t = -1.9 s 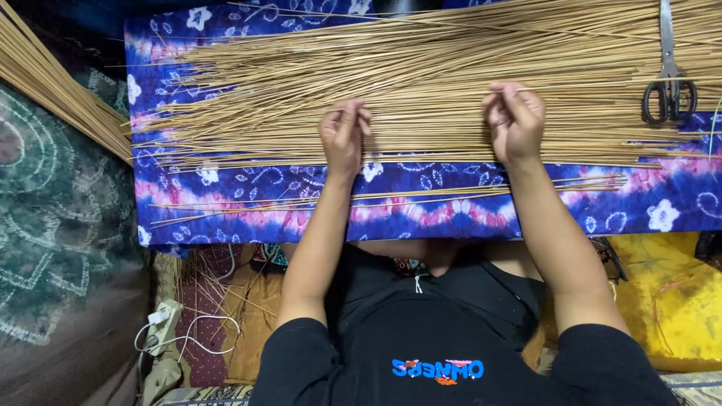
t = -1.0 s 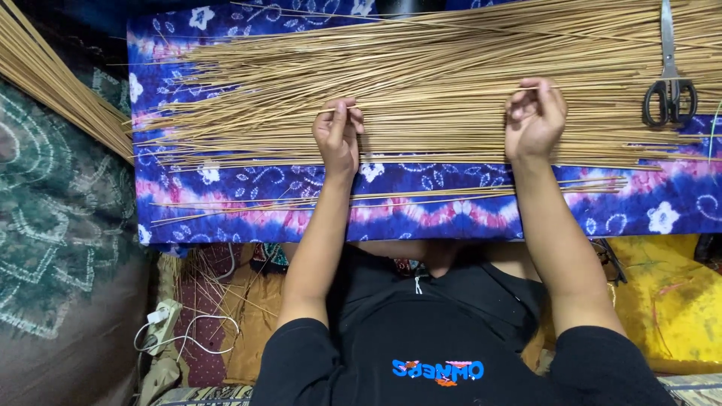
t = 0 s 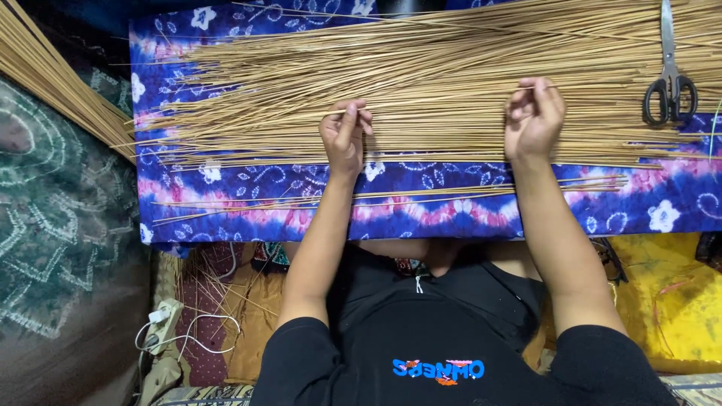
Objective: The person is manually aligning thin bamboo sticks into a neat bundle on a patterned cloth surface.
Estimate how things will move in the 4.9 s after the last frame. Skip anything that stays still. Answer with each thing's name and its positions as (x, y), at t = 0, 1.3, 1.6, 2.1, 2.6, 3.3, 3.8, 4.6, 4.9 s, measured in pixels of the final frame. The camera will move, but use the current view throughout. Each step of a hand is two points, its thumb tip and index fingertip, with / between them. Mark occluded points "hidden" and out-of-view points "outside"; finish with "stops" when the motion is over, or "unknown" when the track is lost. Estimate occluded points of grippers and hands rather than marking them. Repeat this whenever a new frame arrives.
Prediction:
thin bamboo stick: (399, 104) (420, 111) (407, 102) (402, 104) (393, 143) (402, 178) (397, 180) hidden hidden
left hand: (350, 105)/(361, 104) (377, 110)/(390, 110) (352, 104)/(364, 109) (351, 97)/(365, 94) (342, 141)/(354, 141) (394, 179)/(403, 174) (399, 176)/(397, 168) (424, 324)/(400, 326) (448, 178)/(403, 184)
right hand: (544, 81)/(528, 81) (491, 97)/(477, 101) (527, 80)/(511, 82) (480, 107)/(475, 114) (526, 129)/(521, 129) (496, 172)/(495, 169) (493, 172)/(493, 169) (508, 142)/(502, 140) (495, 132)/(494, 124)

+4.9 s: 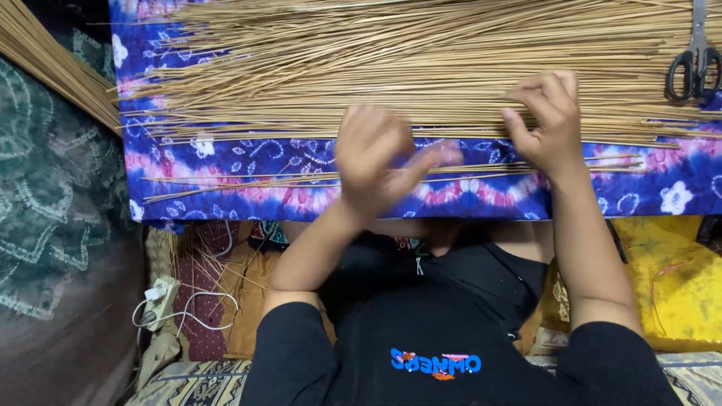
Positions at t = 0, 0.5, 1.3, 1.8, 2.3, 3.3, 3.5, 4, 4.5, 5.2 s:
left hand: (458, 154)/(409, 160) (407, 95)/(407, 88) (405, 94)/(405, 91) (381, 85)/(384, 72) (389, 99)/(381, 58) (378, 91)/(383, 80) (375, 87)/(383, 79) (376, 87)/(384, 84) (375, 85)/(385, 83) (371, 83)/(382, 81)
right hand: (505, 107)/(504, 99) (460, 94)/(458, 85) (459, 87)/(460, 86) (472, 80)/(466, 75) (470, 81)/(457, 81) (510, 60)/(493, 60) (498, 68)/(481, 68) (506, 67)/(490, 69) (505, 69)/(492, 65) (512, 65)/(493, 67)

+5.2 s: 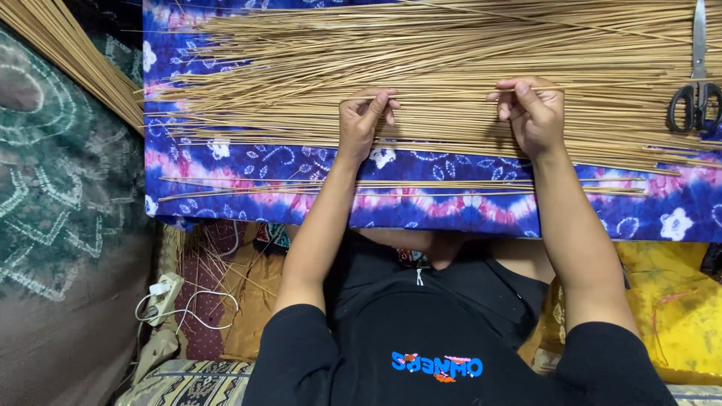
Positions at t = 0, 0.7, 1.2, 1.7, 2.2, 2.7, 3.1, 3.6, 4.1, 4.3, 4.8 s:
right hand: (522, 81)/(503, 82) (543, 68)/(527, 86) (543, 71)/(536, 80) (540, 72)/(532, 71) (544, 74)/(543, 85) (531, 84)/(520, 81) (509, 92)/(494, 86) (536, 83)/(516, 85) (526, 80)/(496, 87) stops

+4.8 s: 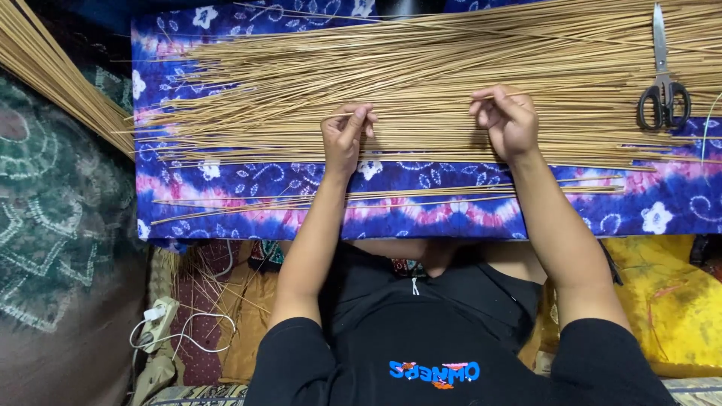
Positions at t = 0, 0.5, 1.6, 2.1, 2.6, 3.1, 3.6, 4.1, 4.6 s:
right hand: (499, 89)/(477, 94) (510, 87)/(488, 91) (508, 90)/(494, 92) (493, 96)/(479, 95) (502, 97)/(486, 95) (505, 90)/(489, 89) (526, 76)/(505, 82) (494, 91)/(478, 89) (520, 80)/(491, 84)

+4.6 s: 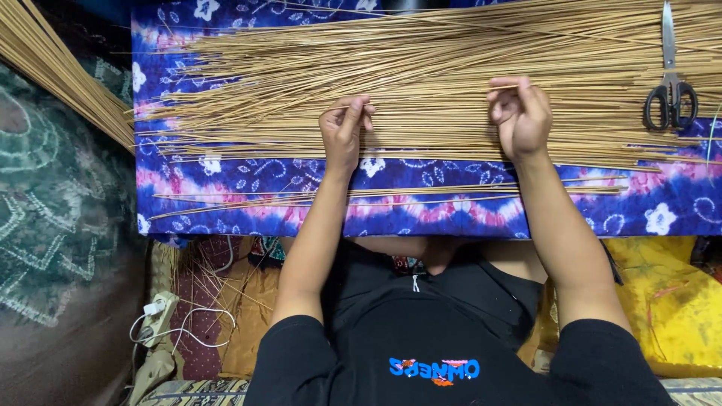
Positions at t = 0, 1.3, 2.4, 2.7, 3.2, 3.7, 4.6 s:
thin bamboo stick: (404, 99) (405, 96) (412, 104) (412, 100) (414, 103) (413, 103) (413, 111)
left hand: (360, 103)/(366, 99) (352, 101)/(360, 95) (374, 104)/(380, 100) (369, 100)/(375, 97) (382, 107)/(384, 98) (382, 107)/(385, 100) (352, 99)/(369, 110)
right hand: (527, 78)/(497, 81) (572, 71)/(551, 70) (498, 95)/(479, 96) (510, 88)/(492, 89) (509, 90)/(490, 90) (509, 90)/(489, 91) (480, 108)/(464, 105)

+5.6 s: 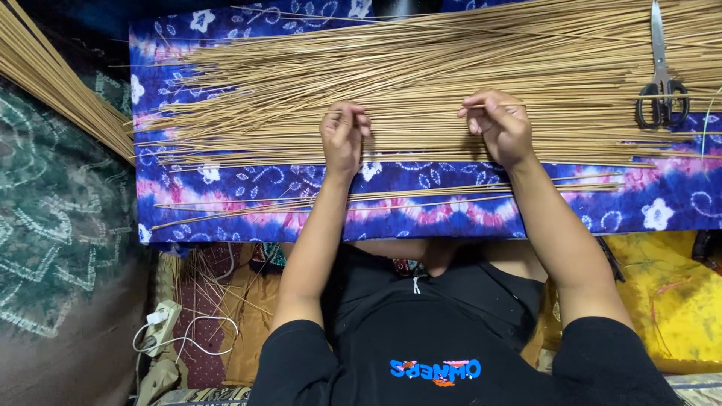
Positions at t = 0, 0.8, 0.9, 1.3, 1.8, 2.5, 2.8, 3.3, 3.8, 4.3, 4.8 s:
thin bamboo stick: (404, 109) (399, 102) (400, 103) (403, 109) (392, 106) (373, 106) (367, 106) (363, 108) (374, 106) (385, 103) (391, 104)
left hand: (345, 105)/(361, 110) (356, 108)/(364, 102) (363, 109)/(370, 103) (366, 108)/(377, 105) (351, 107)/(359, 105) (351, 108)/(357, 104) (345, 107)/(353, 102) (347, 109)/(353, 103) (354, 111)/(361, 106) (339, 104)/(348, 105) (347, 106)/(355, 104)
right hand: (489, 100)/(468, 100) (516, 82)/(498, 84) (504, 88)/(487, 89) (490, 96)/(472, 98) (501, 92)/(481, 93) (511, 85)/(496, 89) (526, 81)/(512, 84) (522, 83)/(512, 77) (523, 79)/(512, 80) (530, 77)/(514, 83) (512, 85)/(498, 88)

